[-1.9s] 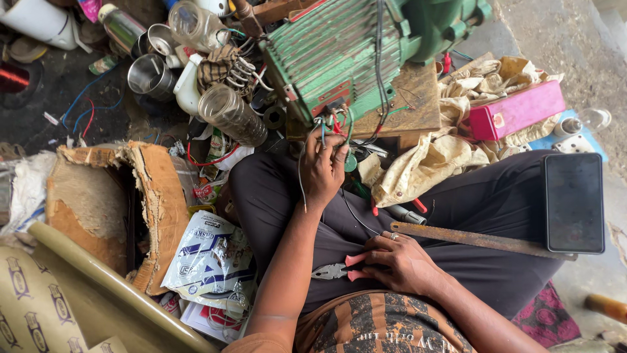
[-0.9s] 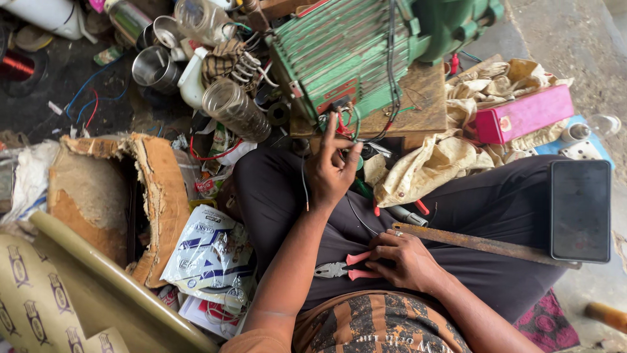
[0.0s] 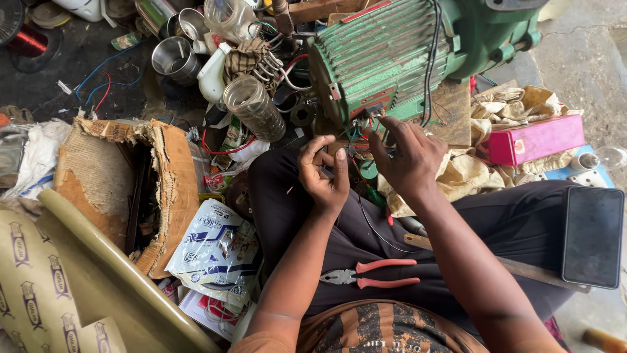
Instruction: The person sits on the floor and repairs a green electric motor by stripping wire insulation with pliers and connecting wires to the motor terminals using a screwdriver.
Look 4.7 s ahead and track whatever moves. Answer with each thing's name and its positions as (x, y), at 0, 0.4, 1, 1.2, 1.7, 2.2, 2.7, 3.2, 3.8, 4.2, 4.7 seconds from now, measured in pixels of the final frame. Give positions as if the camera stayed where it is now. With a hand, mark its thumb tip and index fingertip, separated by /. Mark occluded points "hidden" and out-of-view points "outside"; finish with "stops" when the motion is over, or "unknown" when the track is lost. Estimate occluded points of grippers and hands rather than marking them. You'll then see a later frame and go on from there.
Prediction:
red-handled pliers: (367, 276) (367, 276) (367, 276) (367, 276) (367, 276) (367, 276) (367, 276) (360, 278) (398, 190) (395, 172) (396, 170)
thin dark lead wire: (328, 147) (331, 138) (341, 146) (341, 146) (335, 139) (338, 135) (317, 133) (348, 145) stops
left hand: (341, 151)/(322, 138) (341, 145)/(329, 131) (334, 147)/(334, 146) (332, 147)/(334, 149) (333, 142)/(334, 137) (339, 142)/(337, 135) (311, 143)/(288, 141) (352, 154)/(333, 147) (354, 148)/(346, 143) (352, 147)/(348, 139) (351, 147)/(348, 138)
right hand: (373, 132)/(383, 119) (369, 116)/(376, 118) (365, 114)/(373, 116) (365, 115)/(372, 114) (370, 117)/(375, 118) (367, 117)/(373, 122) (392, 213)/(397, 209) (366, 281)/(379, 269) (405, 224)/(389, 208) (410, 208)/(393, 191) (417, 205)/(391, 187)

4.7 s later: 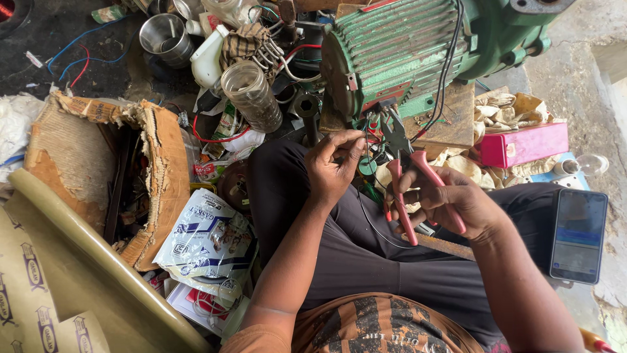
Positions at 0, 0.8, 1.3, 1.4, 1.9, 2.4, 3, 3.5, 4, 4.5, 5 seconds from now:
red-handled pliers: (410, 168) (407, 157) (460, 166) (479, 154) (459, 124) (469, 129) stops
thin dark lead wire: (362, 136) (359, 133) hidden hidden hidden (350, 127) stops
left hand: (361, 142)/(359, 133) (359, 142)/(357, 133) (379, 124)/(392, 109) (378, 122)/(395, 109) (379, 123)/(383, 111) (356, 134)/(346, 120) stops
right hand: (427, 203)/(400, 184) (410, 197)/(407, 175) (452, 199)/(452, 177) (470, 184)/(480, 161) (443, 132)/(452, 115) (384, 110)/(390, 111) (373, 125)/(381, 117) (373, 132)/(381, 113) (382, 127)/(385, 110) (379, 133)/(383, 120) (384, 122)/(387, 115)

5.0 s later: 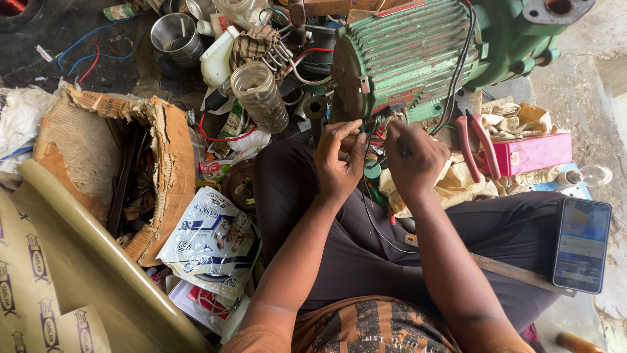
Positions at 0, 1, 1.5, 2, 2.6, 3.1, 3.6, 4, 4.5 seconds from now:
thin dark lead wire: (362, 129) (377, 150) (391, 143) (379, 156) (374, 160) stops
left hand: (362, 135)/(359, 123) (390, 139)/(379, 121) (392, 127)/(393, 116) (378, 129)/(384, 123) (376, 132)/(381, 124) (384, 135)/(381, 125) (387, 136)/(382, 126) (384, 136)/(381, 125) (381, 134)/(382, 125)
right hand: (392, 127)/(395, 120) (395, 149)/(398, 135) (412, 126)/(416, 121) (403, 119)/(409, 116) (408, 130)/(411, 109) (404, 114)/(410, 115) (404, 120)/(409, 115) (409, 124)/(412, 111) (410, 129)/(411, 110)

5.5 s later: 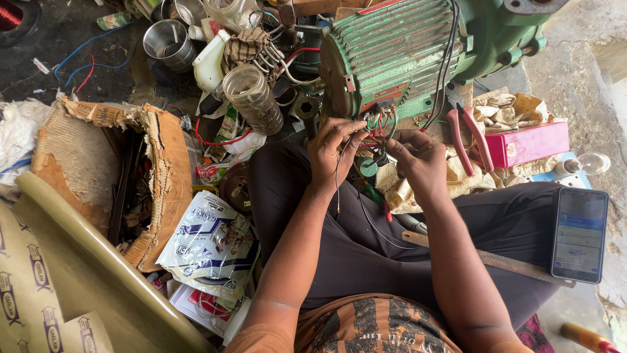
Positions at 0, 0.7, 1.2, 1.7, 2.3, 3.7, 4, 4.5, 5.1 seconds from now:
thin dark lead wire: (338, 167) (353, 167) (353, 167) (353, 167) (353, 167) (348, 151) (343, 146) (358, 139) (355, 132)
green capacitor with lead: (368, 168) (391, 198) (404, 215) (380, 210) stops
black oblong tool: hidden hidden hidden hidden (414, 168) (466, 113) (471, 111) (478, 110) (478, 110)
left hand: (367, 132)/(364, 122) (394, 172)/(383, 169) (396, 208)/(413, 185) (376, 173)/(380, 159) (387, 159)/(388, 148) (387, 190)/(382, 188) (351, 144)/(337, 130) (358, 147)/(355, 137) (357, 139)/(349, 121)
right hand: (388, 142)/(389, 140) (387, 170)/(387, 157) (394, 175)/(385, 168) (387, 182)/(379, 182) (416, 180)/(416, 177) (497, 104)/(509, 82) (477, 124)/(503, 94) (428, 147)/(434, 146) (392, 120)/(400, 111)

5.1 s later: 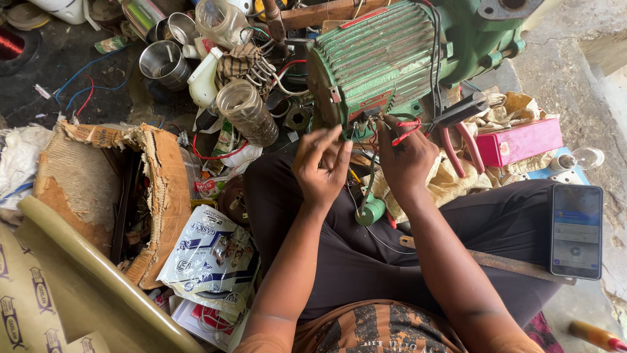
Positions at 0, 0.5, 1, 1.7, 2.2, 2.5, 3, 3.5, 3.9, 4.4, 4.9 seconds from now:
thin dark lead wire: (343, 137) (353, 132) (361, 134) (370, 135) (374, 130) (359, 132) (353, 136) (369, 128) (367, 133) stops
left hand: (347, 144)/(337, 127) (361, 138)/(354, 115) (361, 138)/(365, 129) (361, 135)/(368, 127) (375, 129)/(363, 124) (368, 136)/(347, 124) (350, 138)/(346, 126) (365, 131)/(362, 120) (363, 133)/(363, 120) (359, 128)/(355, 129) (361, 130)/(359, 136)
right hand: (380, 124)/(387, 116) (381, 127)/(388, 108) (382, 123)/(393, 108) (380, 123)/(387, 113) (383, 125)/(390, 108) (383, 123)/(388, 115) (362, 151)/(369, 142) (387, 133)/(387, 129) (380, 141)/(381, 138) (376, 146)/(376, 142) (367, 142)/(373, 144)

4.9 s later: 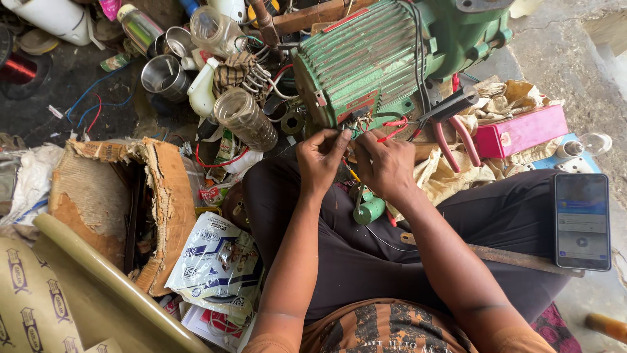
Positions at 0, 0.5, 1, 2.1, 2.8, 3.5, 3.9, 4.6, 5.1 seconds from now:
left hand: (348, 133)/(348, 139) (356, 136)/(350, 123) (354, 131)/(352, 124) (350, 134)/(345, 127) (350, 137)/(344, 127) (350, 136)/(344, 128) (351, 136)/(344, 127) stops
right hand: (355, 145)/(361, 146) (359, 150)/(365, 145) (368, 131)/(376, 128) (368, 128)/(371, 116) (371, 124)/(374, 114) (380, 131)/(385, 125) (372, 123)/(378, 108) (368, 121)/(373, 111) (378, 126)/(387, 119)

